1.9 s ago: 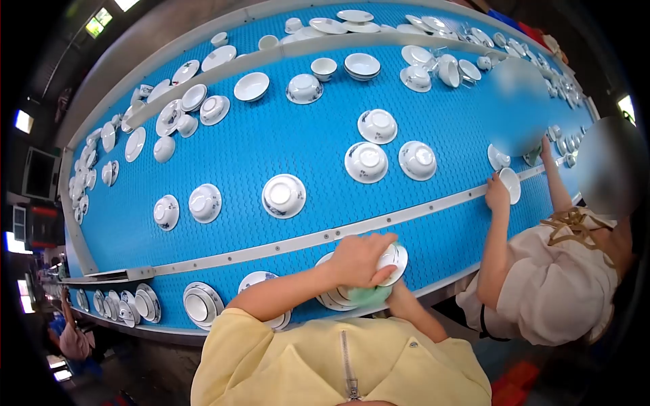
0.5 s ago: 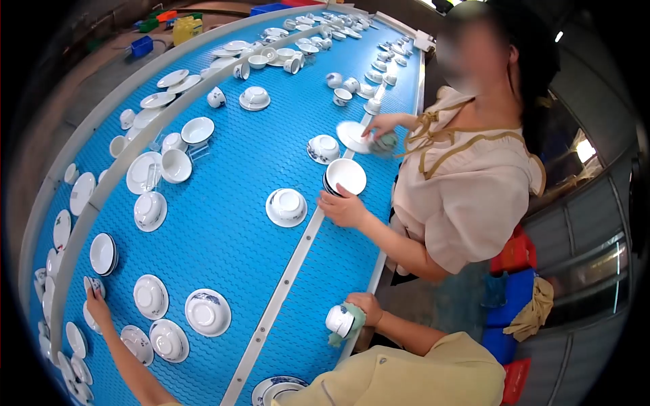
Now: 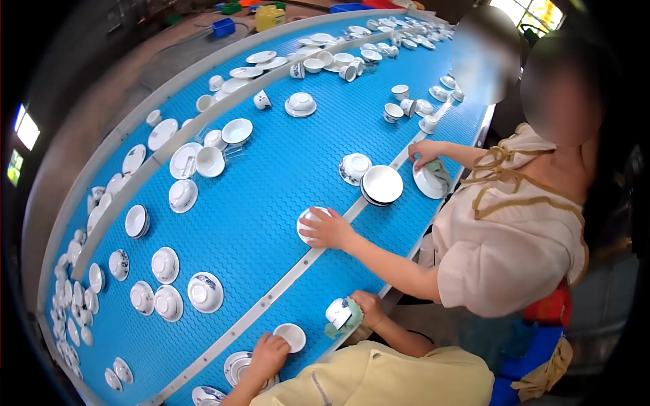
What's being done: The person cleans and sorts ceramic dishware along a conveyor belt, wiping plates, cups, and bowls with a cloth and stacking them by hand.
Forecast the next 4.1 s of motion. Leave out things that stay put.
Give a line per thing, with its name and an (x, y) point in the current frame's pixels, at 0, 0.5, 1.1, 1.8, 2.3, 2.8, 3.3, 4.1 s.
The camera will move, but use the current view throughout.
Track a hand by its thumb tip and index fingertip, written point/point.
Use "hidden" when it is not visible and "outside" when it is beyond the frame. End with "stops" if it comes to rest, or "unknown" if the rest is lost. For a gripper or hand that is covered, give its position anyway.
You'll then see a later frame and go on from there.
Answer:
green cloth: (348, 318) (383, 287) (419, 243) (448, 196) (457, 162) (459, 153) (401, 107) (454, 108)
white cup with blue pattern: (338, 313) (348, 295) (368, 273) (394, 245) (415, 187) (422, 182) stops
white cup with blue pattern: (289, 338) (336, 306) (357, 262) (375, 226) (416, 201) (433, 191) (397, 165) (423, 137)
white cup with dark rim: (408, 107) (408, 107) (408, 107) (408, 107) (408, 107) (408, 107) (396, 99) (442, 104)
left hand: (285, 351)/(286, 350) (346, 315)/(322, 297) (377, 264)/(332, 257) (399, 220)/(362, 215) (439, 191)/(423, 170) (436, 154)/(439, 163) (423, 136)/(409, 133) (417, 112)/(412, 105)
right hand: (348, 305)/(350, 300) (380, 273)/(381, 269) (414, 235)/(414, 229) (439, 195)/(438, 185) (455, 156)/(447, 153) (449, 143)/(448, 139) (399, 102)/(399, 102) (444, 94)/(435, 94)

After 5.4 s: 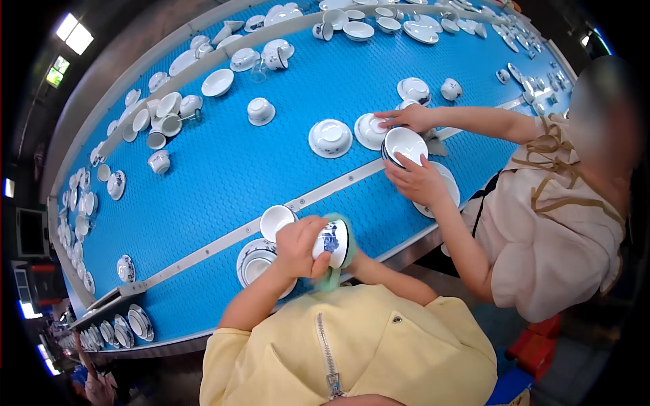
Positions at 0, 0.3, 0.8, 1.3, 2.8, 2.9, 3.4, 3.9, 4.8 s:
green cloth: (339, 259) (384, 249) (414, 234) (446, 208) (496, 143) (495, 145) (507, 136) (504, 119) (525, 102)
white cup with blue pattern: (277, 223) (277, 223) (330, 206) (373, 202) (443, 145) (446, 135) (452, 104) (477, 122) (491, 130)
white cup with dark rim: hidden hidden hidden hidden hidden hidden hidden (498, 113) (492, 90)
white cup with blue picture: (331, 244) (359, 237) (385, 242) (425, 218) (450, 197) stops
white bowl with blue pattern: (412, 90) (412, 90) (412, 90) (412, 90) (412, 90) (412, 90) (412, 90) (412, 90) (447, 91)
left hand: (332, 249)/(325, 222) (326, 231)/(307, 187) (350, 213)/(330, 178) (268, 150)/(230, 127) (475, 142)/(461, 116) (476, 133)/(465, 108) (476, 97)/(472, 79) (503, 115)/(503, 98) (467, 73)/(465, 71)
right hand: (315, 241)/(316, 234) (362, 249)/(353, 234) (403, 228)/(410, 225) (435, 199)/(445, 200) (495, 141)/(494, 137) (494, 143)/(491, 138) (503, 130)/(499, 123) (499, 111)/(497, 107) (524, 90)/(517, 85)

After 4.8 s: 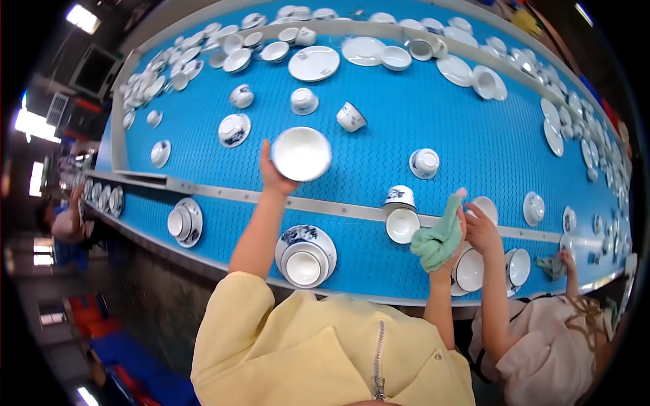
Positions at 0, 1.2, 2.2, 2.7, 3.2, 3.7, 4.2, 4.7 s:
green cloth: (438, 241) (480, 274) (490, 276) (530, 242) (569, 267) (577, 280) (590, 282) (576, 279)
white cup with blue pattern: (402, 225) (402, 225) (402, 225) (467, 233) (477, 253) (485, 269) stops
white bowl with blue pattern: (301, 153) (498, 296) (424, 279) (424, 279) (424, 279) (424, 279) (424, 279) hidden
small white cup: (425, 162) (425, 162) (425, 162) (471, 182) (567, 250) (521, 282) hidden hidden
left hand: (268, 141)/(294, 135) (446, 88)/(456, 74) (446, 198)/(453, 179) (469, 200)/(478, 180) (560, 266)/(573, 255) (524, 281)/(525, 267) (533, 197)/(525, 177) (574, 167)/(579, 148)
right hand: (456, 218)/(453, 200) (527, 250)/(529, 246) (494, 272)/(493, 257) (533, 234)/(533, 232) (571, 262)/(569, 246) (577, 279)/(581, 266) (595, 277)/(592, 268) (574, 275)/(575, 267)

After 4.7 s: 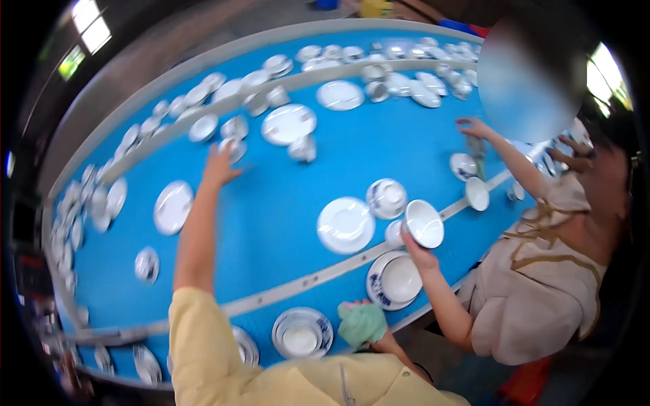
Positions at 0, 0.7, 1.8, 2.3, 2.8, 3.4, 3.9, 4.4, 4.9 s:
green cloth: (362, 323) (348, 292) (427, 286) (454, 269) (476, 254) (479, 245) (478, 240) (499, 229) (543, 191)
small white cup: (233, 150) (303, 257) (343, 276) (373, 248) (407, 229) (448, 176) (447, 191) (445, 184) (497, 200)
left hand: (238, 174)/(227, 140) (299, 275)/(298, 267) (371, 284)/(354, 272) (390, 261)/(389, 240) (424, 243)/(422, 223) (467, 193)/(462, 172) (464, 204)/(461, 185) (460, 189)/(455, 178) (504, 184)/(504, 186)
right hand: (351, 321)/(345, 309) (347, 299)/(346, 275) (424, 277)/(427, 265) (461, 223)/(449, 222) (476, 191)/(465, 192) (486, 183)/(484, 178) (509, 175)/(505, 172) (511, 176)/(509, 173) (546, 191)/(535, 181)

